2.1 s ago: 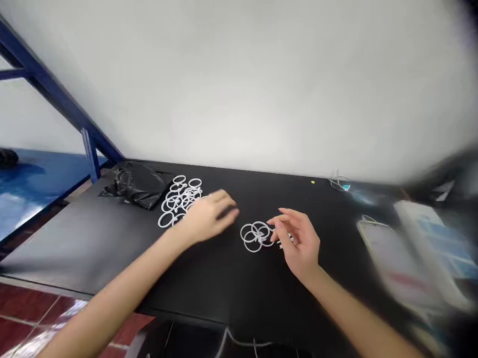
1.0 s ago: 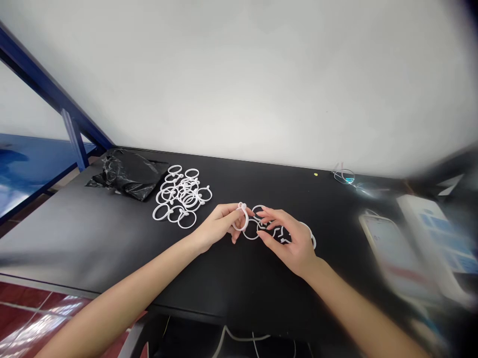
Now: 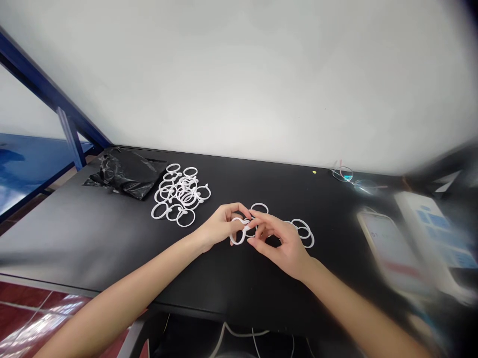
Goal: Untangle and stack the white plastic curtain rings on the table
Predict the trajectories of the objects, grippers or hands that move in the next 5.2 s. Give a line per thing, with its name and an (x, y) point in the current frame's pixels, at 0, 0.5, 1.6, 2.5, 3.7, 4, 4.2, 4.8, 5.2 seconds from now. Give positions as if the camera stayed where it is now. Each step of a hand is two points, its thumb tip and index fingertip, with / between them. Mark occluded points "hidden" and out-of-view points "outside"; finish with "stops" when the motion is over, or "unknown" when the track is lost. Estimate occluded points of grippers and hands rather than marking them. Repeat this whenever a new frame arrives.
white curtain ring: (238, 231) (240, 242) hidden hidden hidden hidden hidden hidden hidden
white curtain ring: (249, 228) (249, 228) (249, 228) (249, 228) (249, 228) (249, 228) (249, 228) (242, 210) (248, 210)
left hand: (251, 227)/(250, 220) (245, 234)/(251, 228) (211, 189)/(199, 188) (263, 227)/(270, 208) (196, 187)/(192, 173) (193, 190)/(190, 177) (234, 227)/(239, 208) (247, 223)/(251, 204) (253, 225)/(256, 203)
right hand: (252, 240)/(247, 215) (250, 246)/(238, 239) (258, 222)/(255, 227) (265, 223)/(259, 225) (274, 216)/(269, 208) (271, 217)/(266, 213) (271, 215)/(266, 214) (256, 226)/(253, 217) (265, 220)/(261, 218)

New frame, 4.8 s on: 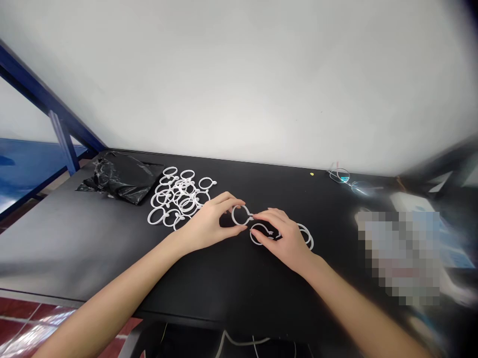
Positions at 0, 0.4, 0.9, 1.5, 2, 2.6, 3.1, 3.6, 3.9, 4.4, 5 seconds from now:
white curtain ring: (240, 215) (247, 215) (235, 206) (189, 189) hidden hidden hidden hidden hidden hidden hidden
white curtain ring: (259, 234) (259, 234) (259, 234) (259, 234) (256, 234) (256, 228) (196, 193) hidden hidden hidden hidden
white curtain ring: hidden hidden hidden hidden hidden hidden hidden (290, 236) (293, 237) (246, 221) (239, 216)
left hand: (246, 227)/(249, 207) (251, 229)/(255, 207) (240, 216)/(240, 196) (205, 197)/(204, 183) (265, 243)/(268, 227) (266, 238)/(261, 222) (204, 193)/(207, 186) (251, 225)/(252, 216) (288, 249)/(286, 238) (247, 225)/(252, 220) (244, 213)/(243, 210)
right hand: (255, 229)/(252, 221) (264, 224)/(260, 222) (268, 220)/(265, 208) (271, 220)/(268, 221) (276, 217)/(273, 217) (270, 227)/(267, 230) (288, 218)/(279, 207) (312, 207)/(297, 202) (317, 204)/(302, 199) (261, 221)/(260, 218) (263, 219)/(260, 219)

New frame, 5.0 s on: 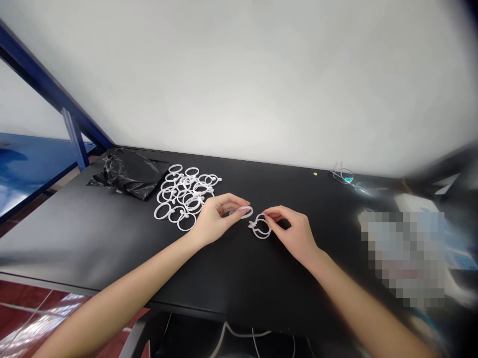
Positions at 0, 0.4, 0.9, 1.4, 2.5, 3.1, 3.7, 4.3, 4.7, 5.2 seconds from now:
white curtain ring: (244, 212) (246, 210) (260, 215) (256, 211) (203, 192) hidden hidden hidden hidden hidden
white curtain ring: (263, 223) (269, 213) (269, 213) (269, 213) (271, 214) (269, 212) (257, 221) (259, 227) (197, 189) hidden
white curtain ring: (261, 230) (261, 230) (261, 230) (261, 230) (261, 230) (261, 230) (261, 230) (261, 230) (261, 230) (276, 228)
left hand: (248, 210)/(247, 207) (242, 201)/(239, 200) (258, 219)/(253, 213) (256, 214)/(253, 213) (214, 192)/(205, 192) (266, 234)/(264, 202) (263, 234)/(261, 211) (267, 238)/(265, 226) (205, 191)/(200, 187) (233, 210)/(234, 195)
right hand: (267, 217)/(263, 217) (276, 210)/(274, 209) (267, 215)/(269, 211) (269, 220)/(266, 218) (266, 216)/(263, 214) (269, 219)/(269, 203) (270, 222)/(268, 218) (276, 226)/(281, 246) (255, 232)/(273, 233) (262, 224)/(265, 228)

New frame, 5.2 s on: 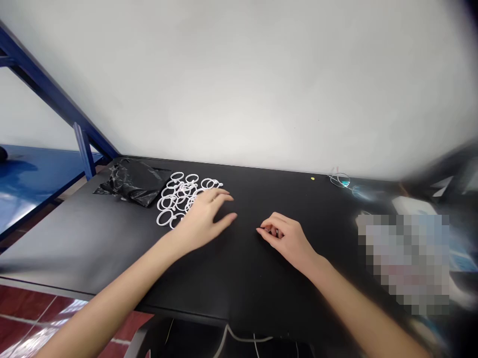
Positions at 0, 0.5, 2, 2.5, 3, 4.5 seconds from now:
pile of white curtain rings: (183, 198) (183, 198) (183, 198) (189, 200) (233, 212) (255, 217)
left hand: (232, 215)/(233, 200) (272, 249)/(276, 222) (188, 200)/(185, 178) (193, 182)/(196, 176) (241, 197)/(243, 192) (230, 209)/(238, 203)
right hand: (261, 228)/(264, 232) (270, 229)/(271, 229) (243, 233)/(241, 221) (184, 216)/(196, 181) (234, 223)/(241, 198) (281, 215)/(277, 202)

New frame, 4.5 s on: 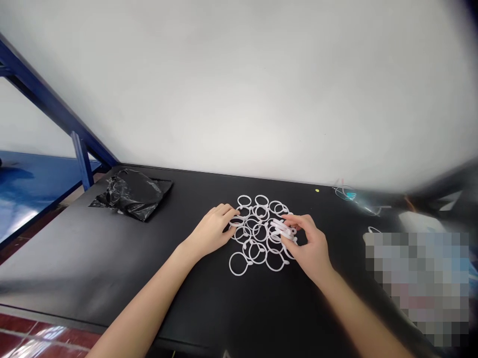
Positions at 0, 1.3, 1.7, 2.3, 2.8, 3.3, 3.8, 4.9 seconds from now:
stack of white curtain rings: (281, 230) (257, 243) (232, 226) (242, 236) (260, 256) (264, 247) (239, 246) (243, 257)
left hand: (233, 224)/(241, 217) (255, 222)/(260, 222) (238, 206)/(245, 203) (246, 214)/(259, 215) (286, 304)/(286, 306) (257, 245)/(262, 229) (254, 237)/(258, 224) (250, 251)/(264, 249)
right hand: (287, 232)/(282, 219) (259, 231)/(257, 229) (261, 226)/(254, 227) (258, 223)/(251, 227) (252, 254)/(244, 242) (256, 231)/(258, 229) (233, 260)/(246, 248) (240, 257)/(239, 282)

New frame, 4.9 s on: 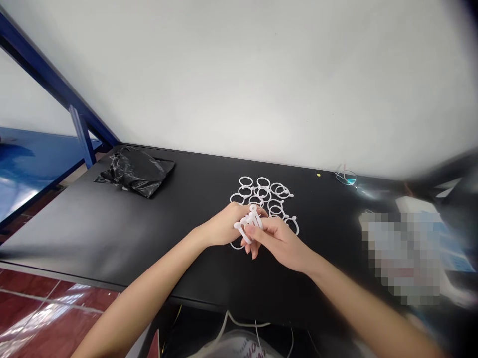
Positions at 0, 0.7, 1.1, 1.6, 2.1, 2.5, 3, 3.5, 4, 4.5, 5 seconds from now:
stack of white curtain rings: (249, 224) (236, 210) (197, 192) stops
stack of white curtain rings: hidden hidden hidden hidden (265, 202) (278, 206) (252, 226) (250, 228) (236, 217) (252, 217) (253, 221)
left hand: (252, 226)/(266, 225) (229, 212)/(232, 218) (199, 193)/(198, 186) (239, 214)/(241, 199) (232, 209)/(246, 201) (242, 196)/(250, 204) (258, 218)/(258, 194) (259, 219)/(267, 201) (256, 197)/(274, 199) (256, 222)/(265, 215) (262, 220)/(268, 215)
right hand: (244, 227)/(242, 250) (264, 226)/(253, 215) (292, 203)/(286, 203) (259, 209)/(254, 201) (269, 203)/(265, 203) (279, 198)/(271, 200) (267, 211)/(249, 209) (265, 210)/(257, 210) (247, 245)/(250, 220) (246, 233)/(251, 212) (249, 232)/(251, 228)

